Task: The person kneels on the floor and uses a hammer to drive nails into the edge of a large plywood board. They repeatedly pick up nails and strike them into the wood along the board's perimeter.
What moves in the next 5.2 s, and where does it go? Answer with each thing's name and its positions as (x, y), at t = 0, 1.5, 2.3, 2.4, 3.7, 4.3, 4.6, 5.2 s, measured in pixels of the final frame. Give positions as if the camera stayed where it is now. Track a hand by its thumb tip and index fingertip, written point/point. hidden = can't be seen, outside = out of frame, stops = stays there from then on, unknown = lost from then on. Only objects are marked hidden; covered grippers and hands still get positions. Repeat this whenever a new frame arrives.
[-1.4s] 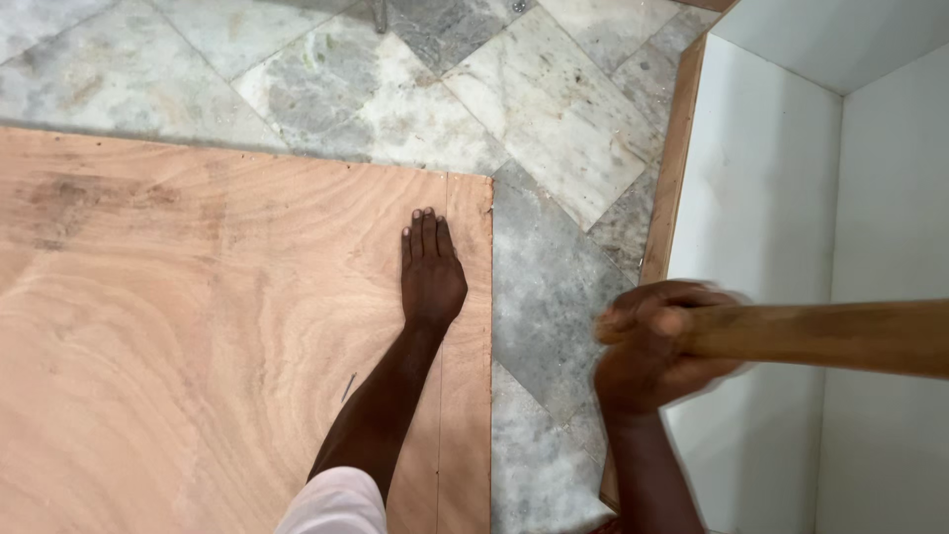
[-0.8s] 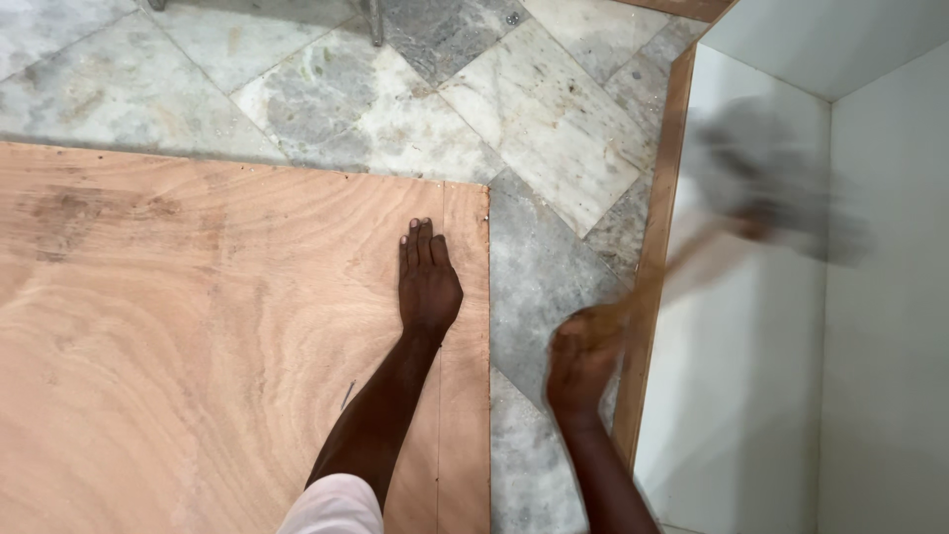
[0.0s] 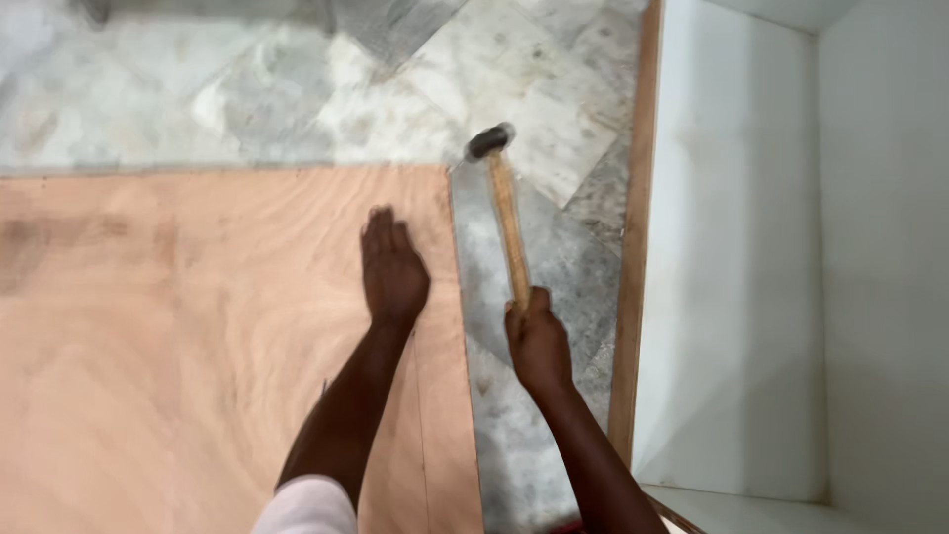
ball-peen hammer with wooden handle: (507, 223) (524, 532) outside outside (611, 444) (612, 438) (527, 442) (628, 433)
small metal nail: (323, 389) (272, 465) (465, 314) (464, 302) hidden hidden hidden hidden
left hand: (405, 239)/(398, 213) (263, 485)/(260, 473) (456, 315)/(460, 313) (458, 304)/(461, 302) (487, 295)/(494, 296) (493, 291)/(498, 290) stops
right hand: (509, 307)/(522, 310) outside outside outside (586, 505)/(562, 501) (553, 529)/(541, 532) (546, 507)/(529, 515) (584, 482)/(571, 484)

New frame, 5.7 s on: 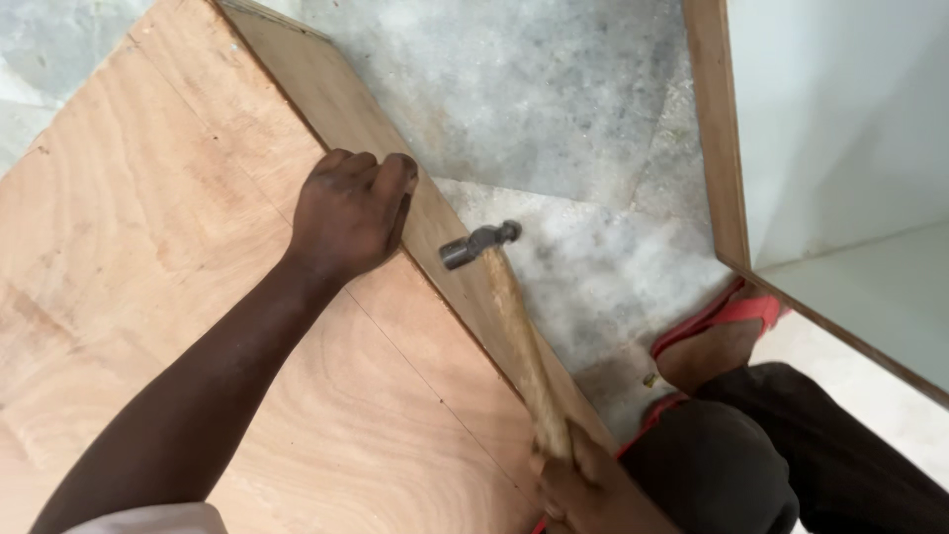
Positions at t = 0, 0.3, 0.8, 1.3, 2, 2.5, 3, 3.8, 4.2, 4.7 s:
ball-peen hammer with wooden handle: (522, 349) (705, 367) (813, 433) (41, 231) (23, 293) (34, 307) (50, 287) (119, 236) (108, 240) (107, 217)
left hand: (405, 183)/(403, 179) (398, 186)/(396, 185) (161, 378)/(137, 353) (157, 371)/(100, 352) (137, 373)/(104, 352) (151, 386)/(103, 367) (170, 399)/(143, 411) (274, 368)/(269, 371) (247, 349)/(252, 362) (389, 261)/(387, 269)
right hand: (578, 429)/(566, 413) (694, 505)/(677, 483) outside/(747, 479) (172, 243)/(110, 190) (39, 254)/outside (50, 269)/outside (80, 237)/outside (145, 174)/(81, 187) (140, 175)/(72, 188) (130, 162)/(92, 151)

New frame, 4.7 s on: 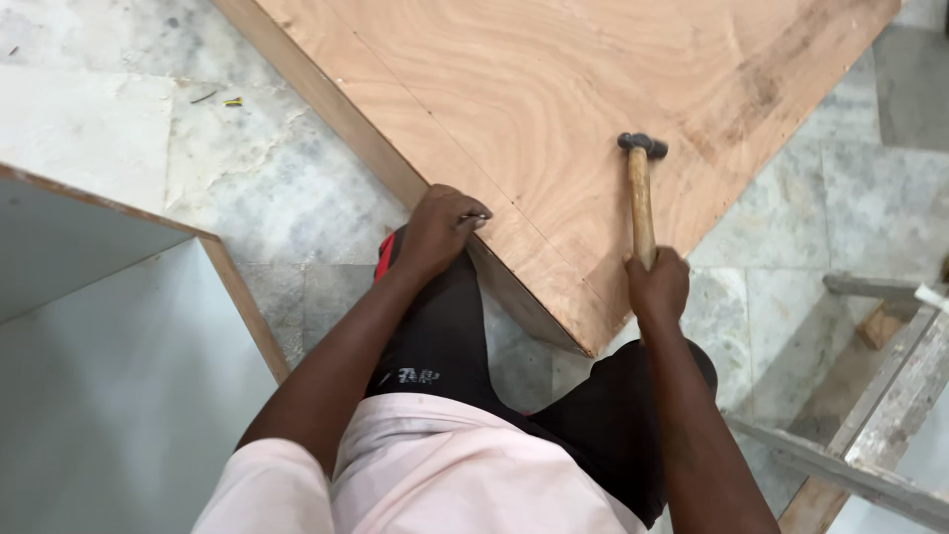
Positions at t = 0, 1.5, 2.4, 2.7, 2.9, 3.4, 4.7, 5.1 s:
ball-peen hammer with wooden handle: (642, 223) (577, 311) (575, 314) (571, 299) (559, 302) (563, 294) (571, 287) (566, 286)
left hand: (483, 221)/(484, 215) (480, 226)/(486, 223) (484, 231)/(488, 227) (485, 232)/(486, 228) (487, 233)/(486, 229) (486, 233)/(484, 229) (455, 227)/(479, 162) (457, 223)/(484, 162)
right hand: (627, 255)/(647, 258) (562, 346)/(560, 343) (564, 352)/(563, 347) (562, 360)/(571, 338) (552, 362)/(562, 339) (556, 362)/(568, 338) (568, 352)/(582, 327) (568, 346)/(584, 323)

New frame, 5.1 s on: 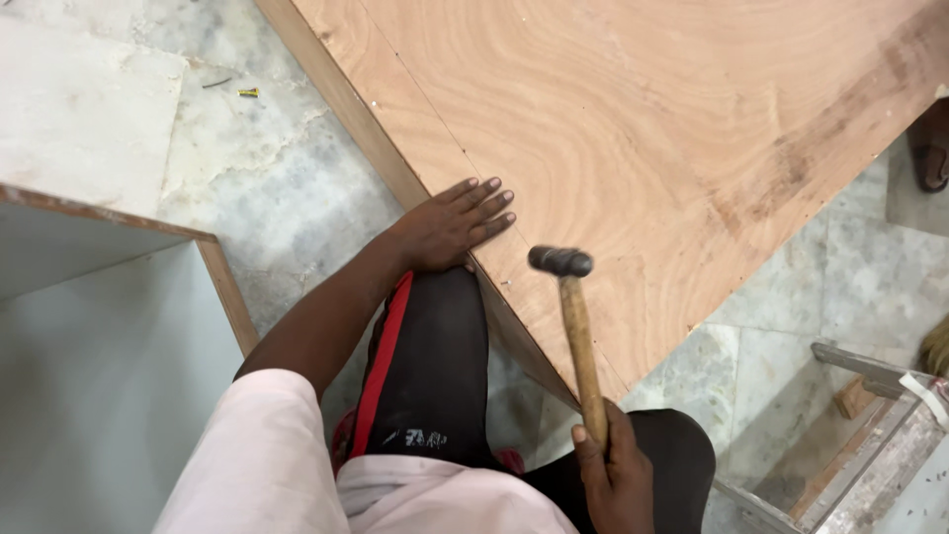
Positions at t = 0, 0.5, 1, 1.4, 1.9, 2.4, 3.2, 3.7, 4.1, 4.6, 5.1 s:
ball-peen hammer with wooden handle: (583, 359) (553, 410) (519, 405) (487, 423) (511, 402) (552, 409) (640, 288) (648, 304) (499, 389) (502, 371) (495, 375)
left hand: (476, 269)/(512, 211) (471, 266)/(516, 223) (477, 264)/(515, 227) (476, 248)/(508, 222) (475, 241)/(503, 224) (479, 247)/(502, 223) (476, 238)/(504, 221) (472, 242)/(500, 226) (475, 246)/(502, 227) stops
right hand: (580, 426)/(596, 399) (590, 462)/(599, 415) (552, 442)/(559, 410) (530, 450)/(539, 416) (539, 448)/(550, 416) (571, 446)/(592, 426) (624, 328)/(654, 323) (639, 353)/(657, 352) (536, 447)/(552, 407) (541, 425)/(551, 379) (528, 433)/(534, 382)

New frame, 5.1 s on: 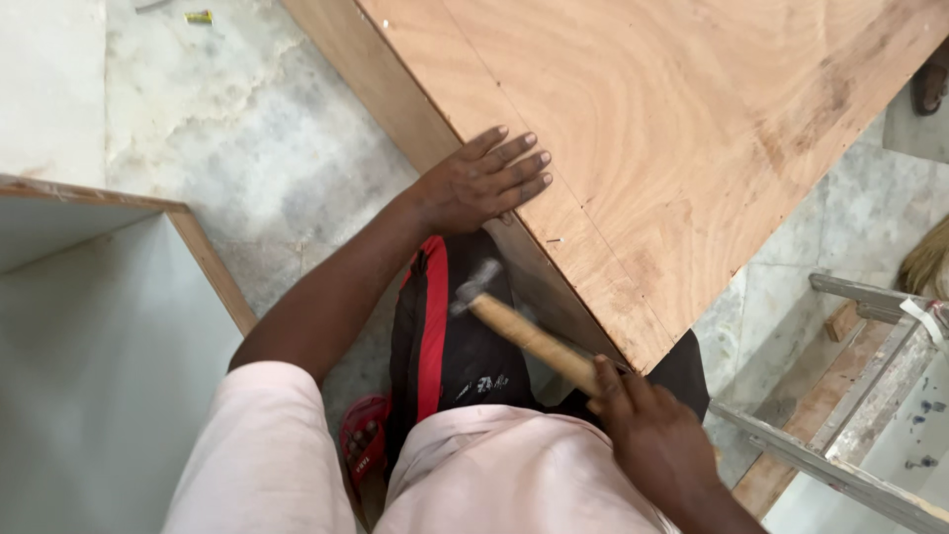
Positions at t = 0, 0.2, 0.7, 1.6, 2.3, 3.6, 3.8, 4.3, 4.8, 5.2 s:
ball-peen hammer with wooden handle: (552, 352) (584, 341) (602, 379) (830, 392) (756, 316) (680, 314) (904, 457) (616, 321) (694, 199) (696, 161)
left hand: (514, 212)/(544, 181) (512, 212)/(545, 182) (512, 209)/(546, 184) (514, 220)/(545, 186) (516, 225)/(547, 189) (507, 227)/(545, 188) (506, 231)/(544, 187) (507, 226)/(549, 184) (513, 238)/(551, 183) (549, 171)/(555, 134)
right hand: (597, 411)/(599, 356) (610, 413)/(615, 362) (645, 434)/(639, 414) (681, 432)/(675, 423) (711, 427)/(698, 409) (667, 393)/(666, 399) (682, 402)/(682, 407) (617, 381)/(638, 378) (687, 234)/(718, 212) (690, 194)/(722, 167)

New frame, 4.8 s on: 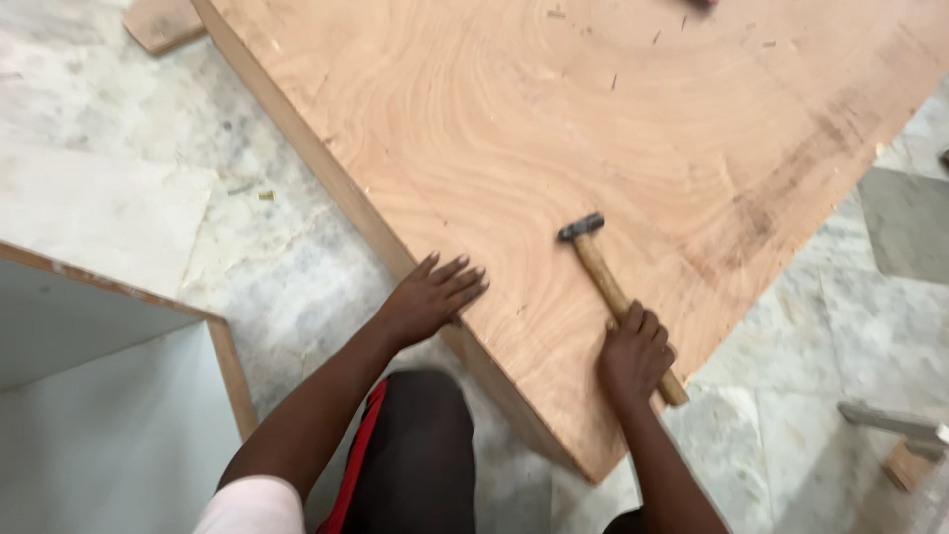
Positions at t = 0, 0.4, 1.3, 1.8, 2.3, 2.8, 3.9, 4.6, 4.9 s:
ball-peen hammer with wooden handle: (614, 297) (613, 267) (611, 265) (605, 276) (608, 279) (609, 283) (611, 287) (593, 281) (521, 325)
small metal nail: (614, 82) (614, 82) (539, 146) (491, 188) (395, 248) (437, 262) (410, 248) stops
left hand: (458, 328)/(484, 282) (481, 273)/(490, 247) (538, 167)/(550, 155) (485, 187)/(486, 182) (406, 255)/(402, 248) (445, 268)/(442, 264) (408, 253)/(412, 253) (408, 256)/(409, 251) (406, 261)/(405, 250)
right hand: (613, 328)/(636, 308) (614, 295)/(636, 272) (609, 292)/(636, 272) (605, 305)/(628, 284) (605, 304)/(627, 282) (608, 310)/(631, 285) (610, 314)/(630, 288) (599, 318)/(606, 307) (517, 353)/(516, 352)

